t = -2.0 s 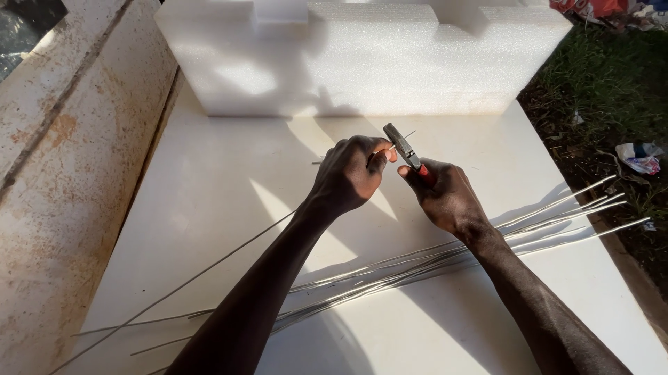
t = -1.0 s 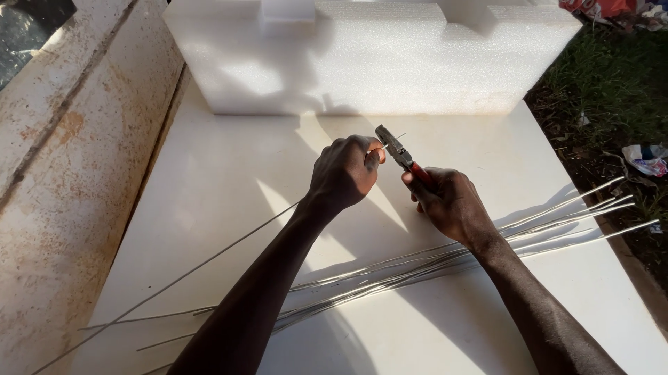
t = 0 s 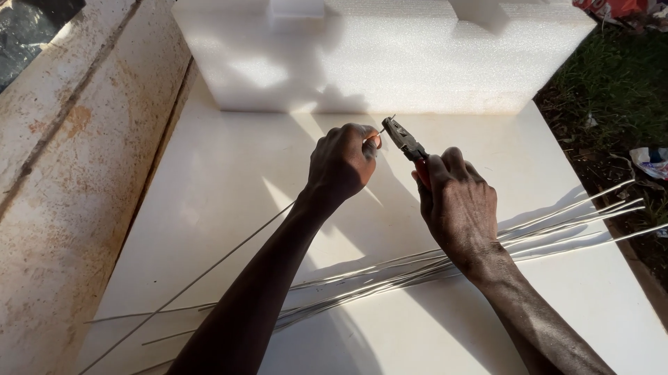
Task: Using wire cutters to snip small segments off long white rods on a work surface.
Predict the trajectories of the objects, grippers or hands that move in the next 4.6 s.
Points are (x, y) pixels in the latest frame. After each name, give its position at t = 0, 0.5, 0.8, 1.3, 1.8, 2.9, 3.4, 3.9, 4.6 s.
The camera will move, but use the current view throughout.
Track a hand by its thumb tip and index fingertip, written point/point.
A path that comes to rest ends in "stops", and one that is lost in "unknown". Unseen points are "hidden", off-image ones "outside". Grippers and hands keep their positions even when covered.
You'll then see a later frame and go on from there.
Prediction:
red-handled cutting pliers: (415, 154) (401, 174) (388, 168) (420, 161) (408, 159) (414, 159) (415, 157) (410, 161) (405, 160)
long thin white rod: (239, 246) (229, 249) (219, 245) (224, 245) (234, 245) (238, 249) (237, 250) (233, 250) (223, 248)
left hand: (367, 143)/(374, 153) (354, 133)/(352, 152) (349, 131)/(354, 126) (357, 145)/(363, 160) (381, 140)/(380, 162) (387, 149)/(391, 165) (387, 146)/(383, 167) (376, 140)/(372, 162) (364, 144)/(362, 165)
right hand: (416, 171)/(430, 179) (403, 175)/(402, 201) (390, 169)/(377, 189) (417, 168)/(406, 190) (405, 177)/(408, 195) (405, 170)/(423, 194) (410, 168)/(422, 188) (407, 175)/(410, 199) (407, 180)/(421, 197)

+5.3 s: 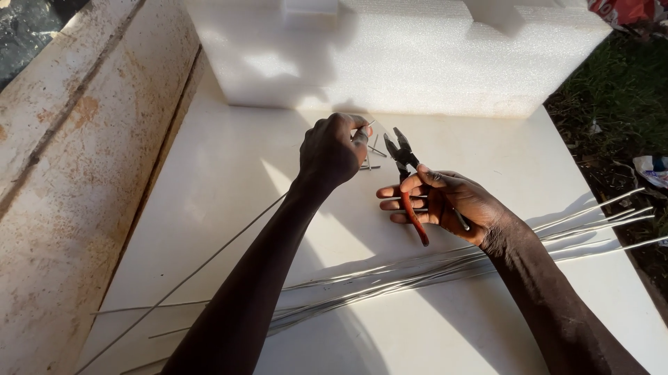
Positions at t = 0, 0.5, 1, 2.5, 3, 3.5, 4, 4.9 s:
red-handled cutting pliers: (409, 170) (427, 162) (421, 164) (426, 158) (413, 162) (421, 159) (417, 172) (404, 175)
long thin white rod: (225, 247) (232, 241) (244, 244) (245, 241) (226, 240) (228, 236) (213, 228) (212, 248)
left hand: (363, 135)/(364, 137) (377, 137)/(381, 142) (393, 146)/(389, 167) (399, 145)/(403, 164) (378, 149)/(389, 159) (377, 140)/(379, 157) (378, 137)/(382, 152) (359, 145)/(360, 161)
right hand: (420, 166)/(406, 192) (422, 171)/(412, 190) (411, 178)/(410, 196) (412, 176)/(424, 192) (409, 178)/(419, 200) (415, 175)/(418, 192) (426, 166)/(421, 202) (406, 174)/(400, 200)

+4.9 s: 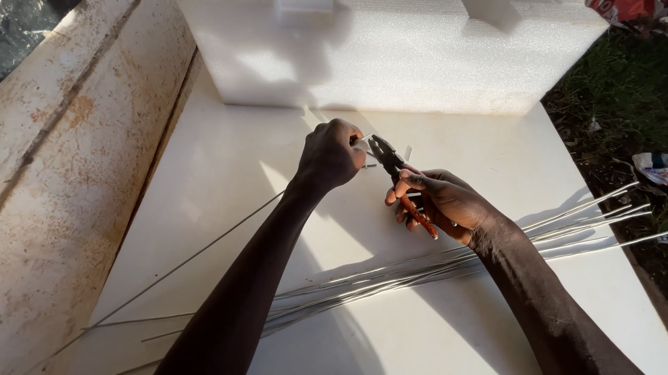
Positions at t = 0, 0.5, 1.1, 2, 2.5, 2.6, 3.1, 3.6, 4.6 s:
red-handled cutting pliers: (400, 173) (408, 167) (411, 160) (414, 159) (416, 157) (416, 157) (410, 162) (412, 170) (407, 167)
long thin white rod: (207, 248) (221, 237) (237, 229) (242, 231) (244, 228) (244, 227) (239, 225) (237, 227) (230, 238)
left hand: (354, 144)/(355, 159) (362, 139)/(363, 154) (385, 141)/(391, 154) (389, 150)/(391, 169) (387, 148)/(393, 167) (388, 147)/(395, 168) (382, 148)/(387, 166) (379, 150)/(381, 167) (369, 140)/(361, 164)
right hand: (402, 172)/(395, 198) (405, 174)/(392, 192) (401, 172)/(397, 190) (412, 175)/(420, 195) (411, 169)/(421, 192) (412, 170)/(419, 193) (408, 182)/(412, 186) (408, 179)/(409, 200) (406, 181)/(407, 203)

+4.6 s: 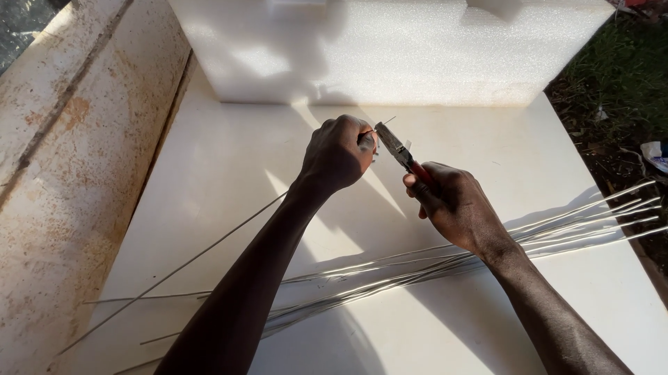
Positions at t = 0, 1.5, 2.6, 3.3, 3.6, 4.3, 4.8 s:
red-handled cutting pliers: (406, 160) (403, 173) (407, 162) (405, 156) (407, 157) (404, 146) (404, 147)
long thin white rod: (228, 235) (213, 233) (231, 219) (253, 206) (255, 208) stops
left hand: (367, 134)/(359, 158) (358, 134)/(352, 155) (358, 134)/(357, 155) (373, 143)/(372, 164) (377, 142)/(374, 163) (377, 135)/(377, 154) (376, 139)/(379, 159)
right hand: (405, 175)/(406, 197) (405, 176)/(398, 198) (401, 178)/(393, 186) (399, 177)/(395, 186) (399, 177)/(400, 191) (406, 148)/(413, 185) (406, 149)/(414, 188)

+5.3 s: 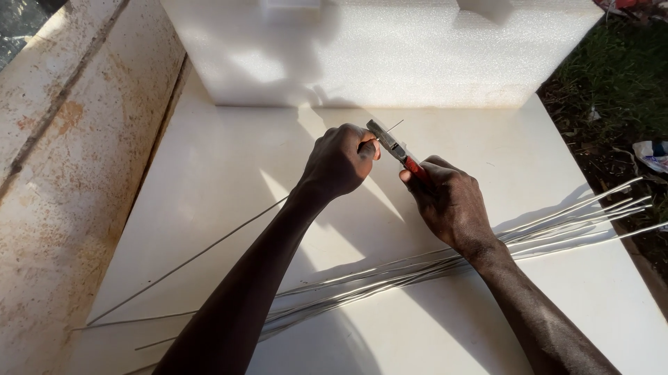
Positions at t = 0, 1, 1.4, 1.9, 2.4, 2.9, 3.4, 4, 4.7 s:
red-handled cutting pliers: (401, 155) (399, 156) (396, 166) (395, 168) (394, 169) (440, 141) (401, 157) (399, 156) (408, 159)
long thin white rod: (245, 223) (231, 213) (228, 210) (222, 218) (225, 219) (235, 210) (252, 210) (261, 207) (268, 210)
left hand: (371, 142)/(372, 162) (357, 132)/(358, 156) (357, 133)/(360, 155) (349, 135)/(351, 155) (343, 135)/(348, 150) (343, 131)/(348, 137) (360, 134)/(358, 157) (373, 140)/(361, 162) (383, 145)/(379, 168)
right hand: (406, 176)/(414, 192) (405, 175)/(407, 197) (398, 171)/(398, 203) (406, 170)/(402, 197) (407, 168)/(386, 191) (433, 149)/(419, 165) (398, 174)/(397, 189) (393, 173)/(391, 193) (404, 173)/(414, 190)

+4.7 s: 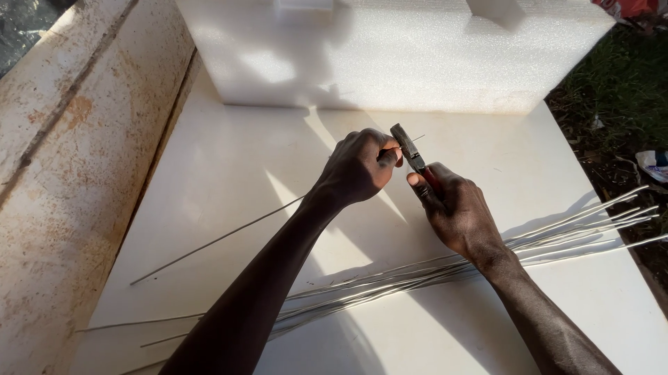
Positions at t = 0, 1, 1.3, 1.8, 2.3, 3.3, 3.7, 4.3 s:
red-handled cutting pliers: (417, 162) (416, 154) (415, 160) (417, 163) (416, 174) (410, 175) (416, 170) (413, 165)
long thin white rod: (278, 209) (275, 199) (274, 204) (264, 206) (255, 210) (254, 211) (267, 202) (287, 202)
left hand: (394, 148)/(390, 170) (386, 142)/(386, 164) (384, 143)/(382, 164) (373, 138)/(368, 161) (373, 143)/(373, 165) (354, 139)/(357, 159) (359, 138)/(367, 144) (388, 146)/(386, 167)
right hand: (414, 176)/(423, 193) (406, 170)/(413, 165) (412, 177)/(414, 196) (412, 176)/(411, 200) (413, 177)/(418, 208) (410, 179)/(397, 202) (415, 177)/(401, 196) (407, 182)/(409, 206)

